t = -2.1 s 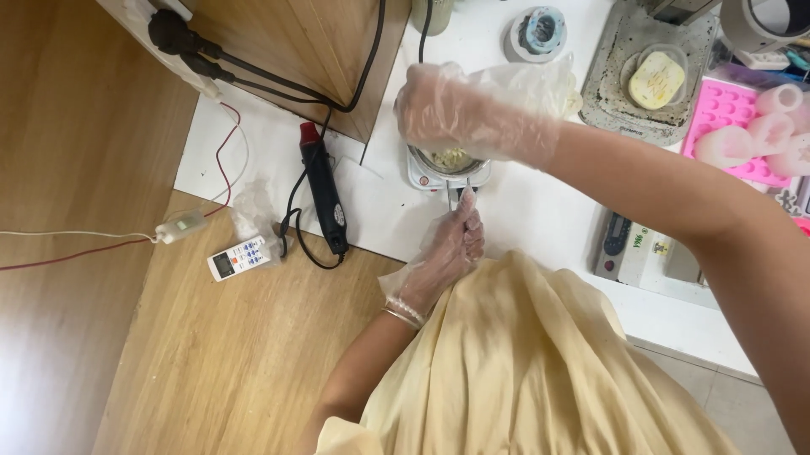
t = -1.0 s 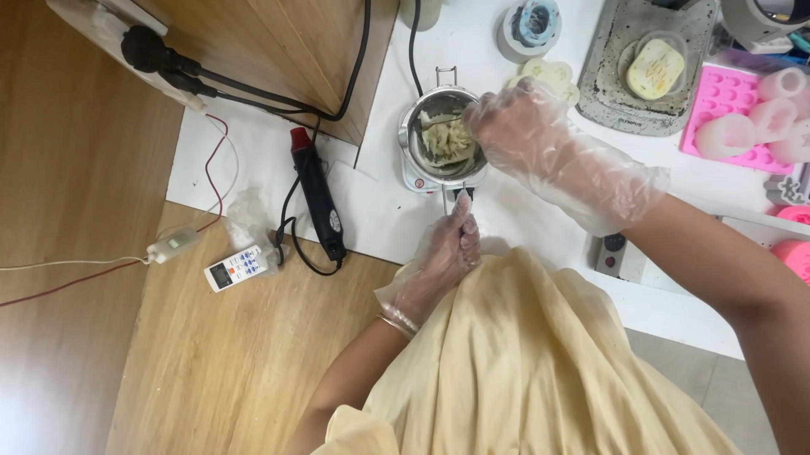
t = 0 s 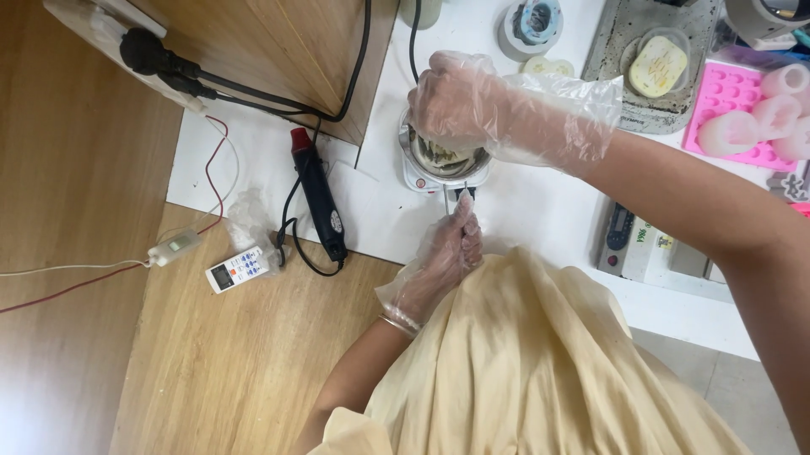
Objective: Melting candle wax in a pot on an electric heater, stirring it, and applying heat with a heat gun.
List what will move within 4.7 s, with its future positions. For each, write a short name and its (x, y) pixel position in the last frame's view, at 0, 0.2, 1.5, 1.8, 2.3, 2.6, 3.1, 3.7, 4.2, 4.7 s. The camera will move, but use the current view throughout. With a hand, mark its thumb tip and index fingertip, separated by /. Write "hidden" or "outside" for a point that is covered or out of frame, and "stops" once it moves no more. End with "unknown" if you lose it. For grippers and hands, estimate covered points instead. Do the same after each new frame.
steel melting pot with wire handle: (447, 149) (447, 156) (444, 151) (446, 146) (446, 160) (450, 94) (447, 130) (450, 137) (448, 142) (455, 139)
thin metal stirring spoon: hidden hidden hidden hidden hidden hidden (444, 123) (435, 171) (421, 168) (460, 174)
left hand: (461, 196)/(466, 230) (461, 196)/(466, 230) (461, 194)/(463, 230) (463, 192)/(464, 228) (459, 191)/(461, 228) (461, 191)/(460, 227) (461, 191)/(463, 227) (500, 232)/(480, 201) (467, 236)/(471, 236) (468, 200)/(468, 232)
right hand: (443, 110)/(448, 101) (440, 118)/(440, 113) (446, 122)/(445, 106) (445, 112)/(441, 97) (430, 118)/(436, 116) (426, 122)/(437, 132) (490, 130)/(493, 121) (450, 194)/(462, 199) (440, 209)/(440, 201) (482, 188)/(485, 196)

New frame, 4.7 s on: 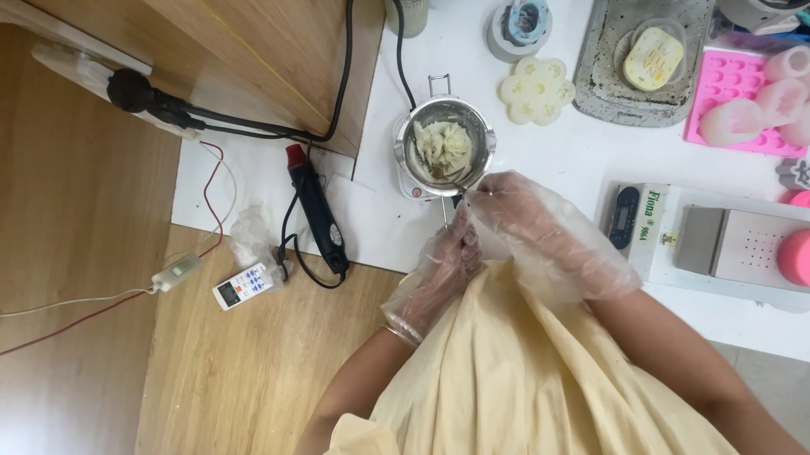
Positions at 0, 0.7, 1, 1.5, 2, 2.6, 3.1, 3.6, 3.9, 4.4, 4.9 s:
thin metal stirring spoon: (452, 182) (492, 151) (486, 164) (492, 139) (488, 148) (479, 124) (485, 133) (490, 146) (488, 159) (481, 178) (451, 192)
right hand: (474, 195)/(478, 202) (518, 145)/(537, 160) (515, 153)/(521, 155) (513, 140)/(529, 153) (523, 147)/(527, 145) (517, 127)/(519, 125) (545, 124)/(558, 116) (521, 131)/(515, 128) (533, 134)/(519, 138) (500, 192)/(501, 186) (472, 207)/(467, 211)

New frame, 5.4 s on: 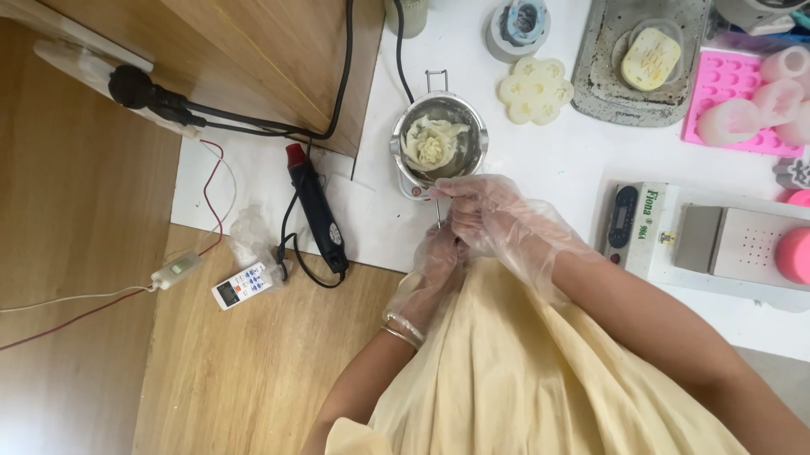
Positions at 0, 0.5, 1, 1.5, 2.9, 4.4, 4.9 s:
thin metal stirring spoon: (429, 182) (415, 154) (432, 150) (465, 144) (461, 158) (479, 147) (486, 161)
left hand: (451, 223)/(462, 233) (452, 220)/(454, 232) (450, 204)/(454, 232) (447, 202)/(454, 229) (447, 197)/(452, 230) (457, 210)/(451, 208) (451, 204)/(451, 214)
right hand: (445, 186)/(437, 195) (451, 160)/(432, 168) (473, 164)/(453, 164) (499, 163)/(485, 167) (466, 191)/(479, 184) (487, 173)/(495, 185) (501, 185)/(509, 190)

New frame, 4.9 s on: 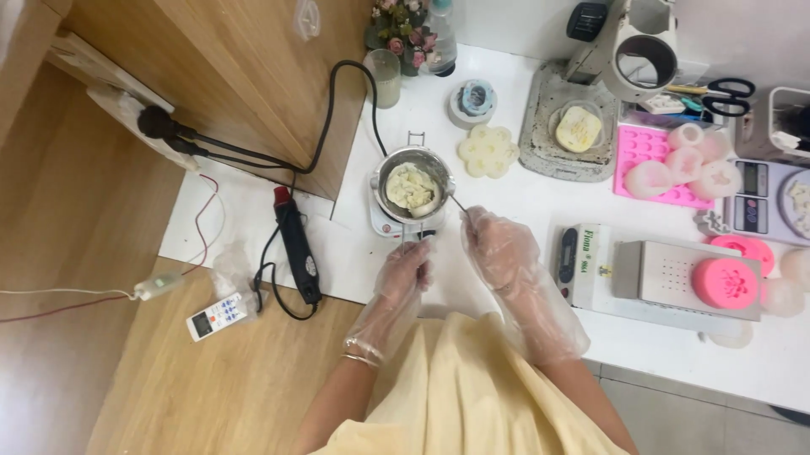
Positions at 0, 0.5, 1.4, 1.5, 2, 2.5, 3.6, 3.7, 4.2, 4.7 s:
thin metal stirring spoon: (454, 200) (450, 194) (449, 197) (447, 198) (443, 191) (427, 201) (441, 188) (441, 191) (436, 188) (428, 188)
right hand: (467, 219)/(475, 225) (461, 203)/(475, 216) (456, 203)/(466, 211) (456, 199)/(464, 207) (450, 194)/(457, 202) (455, 211)/(458, 214) (457, 190)/(471, 211) (454, 189)/(466, 203) (449, 199)/(461, 206) (455, 193)/(459, 206)

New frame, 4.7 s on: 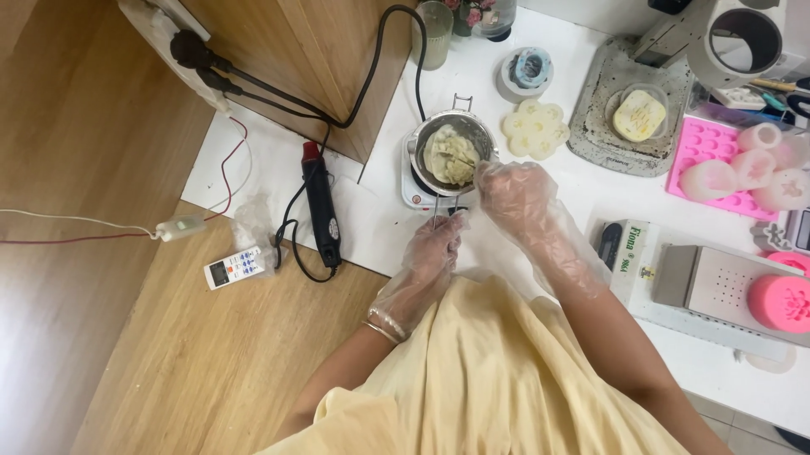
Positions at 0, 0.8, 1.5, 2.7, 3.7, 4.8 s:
thin metal stirring spoon: (461, 159) (458, 159) (470, 141) (483, 147) (482, 168) (476, 163)
right hand: (489, 167)/(491, 181) (478, 174)/(483, 185) (501, 141)/(499, 135) (492, 145)/(503, 155) (493, 174)/(507, 185) (486, 168)/(486, 163)

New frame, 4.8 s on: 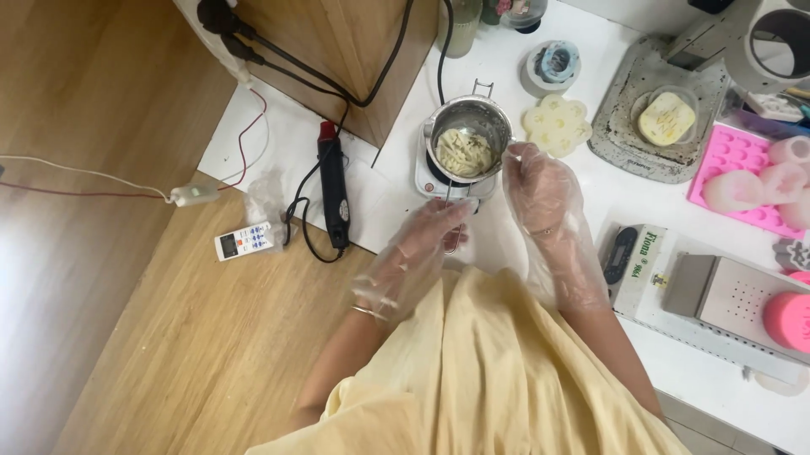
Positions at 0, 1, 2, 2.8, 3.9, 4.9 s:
thin metal stirring spoon: (500, 152) (483, 161) (483, 135) (475, 163) (501, 140) (490, 155)
right hand: (511, 158)/(510, 153) (519, 174)/(523, 175) (489, 138)/(506, 143) (505, 187)/(502, 186) (510, 145)/(520, 155) (507, 161)/(517, 169)

